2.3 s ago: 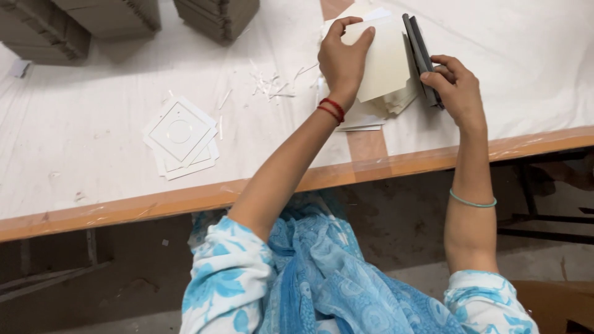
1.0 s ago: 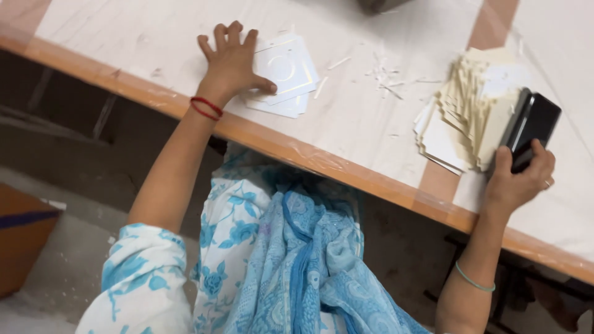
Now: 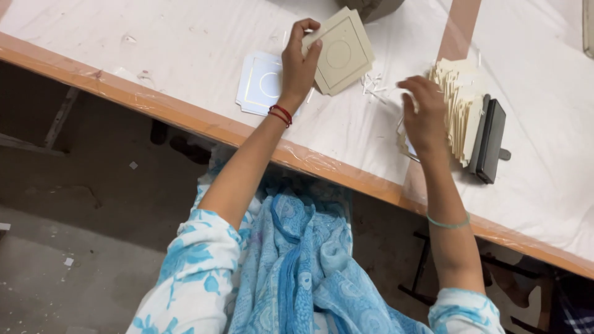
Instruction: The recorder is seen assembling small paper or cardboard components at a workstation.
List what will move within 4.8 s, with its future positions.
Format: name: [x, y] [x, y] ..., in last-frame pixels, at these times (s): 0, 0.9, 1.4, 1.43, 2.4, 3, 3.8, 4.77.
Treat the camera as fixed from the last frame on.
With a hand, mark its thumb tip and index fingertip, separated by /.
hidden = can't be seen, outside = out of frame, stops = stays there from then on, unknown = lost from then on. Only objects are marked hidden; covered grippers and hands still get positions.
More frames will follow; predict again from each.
thin white ribbon piece: hidden [351, 33] [338, 51] stops
left hand: [318, 41]/[315, 26] [336, 43]/[337, 42] [332, 41]/[331, 41] [331, 40]/[331, 41] [335, 47]/[333, 47] [340, 51]/[338, 49] [335, 42]/[336, 49] [338, 51]/[337, 51]
right hand: [403, 96]/[401, 85] [359, 41]/[364, 34] [343, 56]/[345, 48] [342, 57]/[344, 48] [340, 58]/[339, 53] [340, 54]/[340, 48] [339, 51]/[349, 45] [337, 53]/[351, 45]

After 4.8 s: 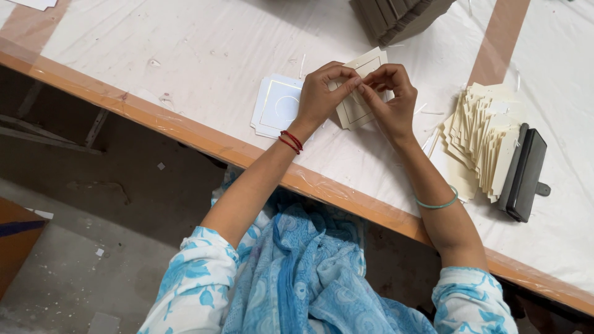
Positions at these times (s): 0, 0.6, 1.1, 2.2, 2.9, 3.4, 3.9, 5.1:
left hand: [360, 82]/[358, 81] [361, 84]/[361, 82] [359, 84]/[360, 84] [363, 93]/[363, 88] [357, 85]/[358, 84] [356, 87]/[356, 87] [357, 89]/[356, 90] [362, 110]/[375, 81]
right hand: [359, 84]/[374, 76] [364, 85]/[378, 75] [365, 86]/[380, 75] [367, 89]/[385, 69] [356, 93]/[361, 86] [359, 90]/[363, 89] [360, 92]/[367, 95] [375, 91]/[394, 87]

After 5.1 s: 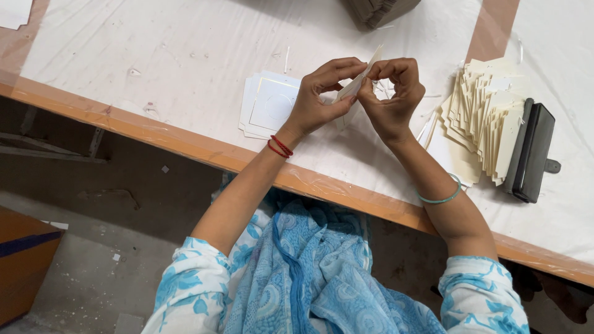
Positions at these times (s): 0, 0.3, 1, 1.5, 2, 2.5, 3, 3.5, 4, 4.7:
cream notched-corner card with gold circle: [358, 83] [359, 84] [355, 97] [353, 98] [356, 92] [358, 95] [357, 80] [358, 82] [355, 99] [428, 128]
left hand: [353, 100]/[364, 68] [352, 101]/[364, 69] [351, 85]/[353, 79] [351, 79]/[349, 80] [346, 76]/[350, 77] [346, 79]/[346, 80] [349, 78]/[349, 75] [350, 79]/[335, 62] [352, 81]/[339, 66] [426, 98]/[422, 85]
right hand: [365, 77]/[384, 73] [366, 75]/[386, 68] [358, 85]/[380, 72] [354, 83]/[376, 72] [357, 85]/[376, 71] [356, 84]/[375, 71] [356, 95]/[373, 74] [362, 104]/[379, 76] [371, 89]/[396, 63] [514, 162]/[547, 154]

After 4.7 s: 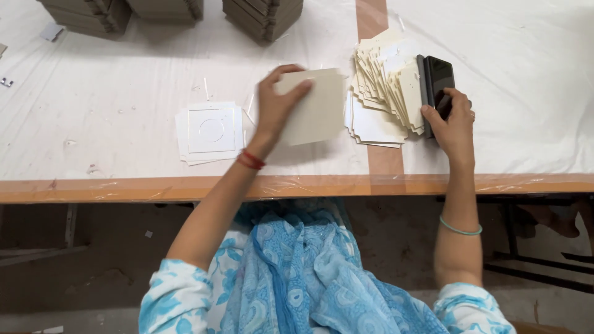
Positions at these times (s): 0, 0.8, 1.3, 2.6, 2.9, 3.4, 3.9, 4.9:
cream notched-corner card with gold circle: [311, 106] [401, 84] [403, 90] stops
cream notched-corner card with gold circle: [212, 130] [212, 130] [212, 130] [247, 66] [255, 76] [256, 77] stops
thin white ribbon piece: hidden hidden hidden hidden [296, 91] [281, 55] [250, 78] [248, 87]
left hand: [310, 83]/[304, 74] [413, 75]/[400, 65] [284, 114]/[281, 77] [219, 80]/[202, 66] [227, 86]/[218, 72] [226, 83]/[232, 76] [245, 82]/[248, 81] [244, 82]/[247, 85]
right hand: [423, 107]/[447, 90] [423, 108]/[441, 92] [430, 107]/[448, 93] [371, 91]/[376, 83] [304, 98]/[307, 92] [282, 55]/[286, 54] [257, 82]/[261, 75] [254, 93]/[249, 87]

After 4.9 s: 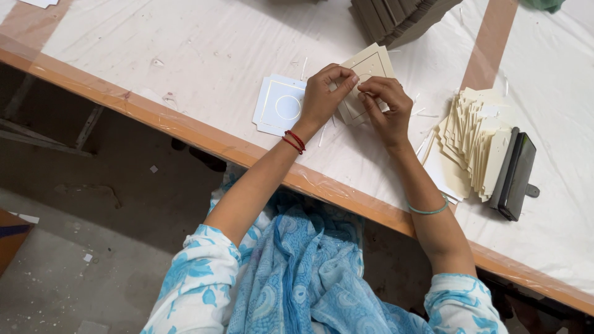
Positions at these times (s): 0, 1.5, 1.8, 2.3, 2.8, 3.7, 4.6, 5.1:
thin white ribbon piece: [359, 85] [362, 89] [364, 88] [366, 88] [368, 88] [373, 99] [367, 93] [365, 91]
left hand: [356, 79]/[354, 82] [364, 84]/[362, 83] [366, 88]/[365, 86] [367, 88]/[364, 88] [365, 87]/[364, 88] [370, 100]/[370, 93] [364, 92]/[365, 87] [363, 90]/[365, 86]
right hand: [360, 94]/[361, 86] [361, 90]/[387, 70] [364, 90]/[389, 72] [364, 89]/[390, 73] [367, 89]/[390, 74] [380, 96]/[395, 73] [365, 98]/[372, 89] [366, 93]/[369, 90]

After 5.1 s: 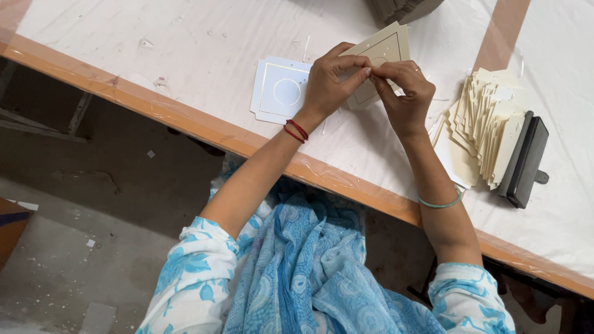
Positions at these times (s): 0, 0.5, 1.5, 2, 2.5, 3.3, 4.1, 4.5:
cream notched-corner card with gold circle: [376, 64] [374, 67] [387, 72] [387, 76] [387, 76] [381, 74] [377, 71] [373, 79]
thin white ribbon piece: [371, 71] [371, 72] [395, 74] [393, 75] [393, 76] [381, 73] stops
left hand: [369, 71]/[371, 67] [369, 72]/[370, 69] [378, 91]/[389, 57] [381, 90]/[393, 66] [381, 90]/[393, 67] [374, 75]/[383, 67] [372, 70]/[373, 64] [372, 74]/[377, 68]
right hand: [372, 74]/[376, 71] [376, 74]/[377, 70] [397, 76]/[417, 78] [393, 77]/[415, 80] [393, 76]/[415, 79] [382, 75]/[411, 71] stops

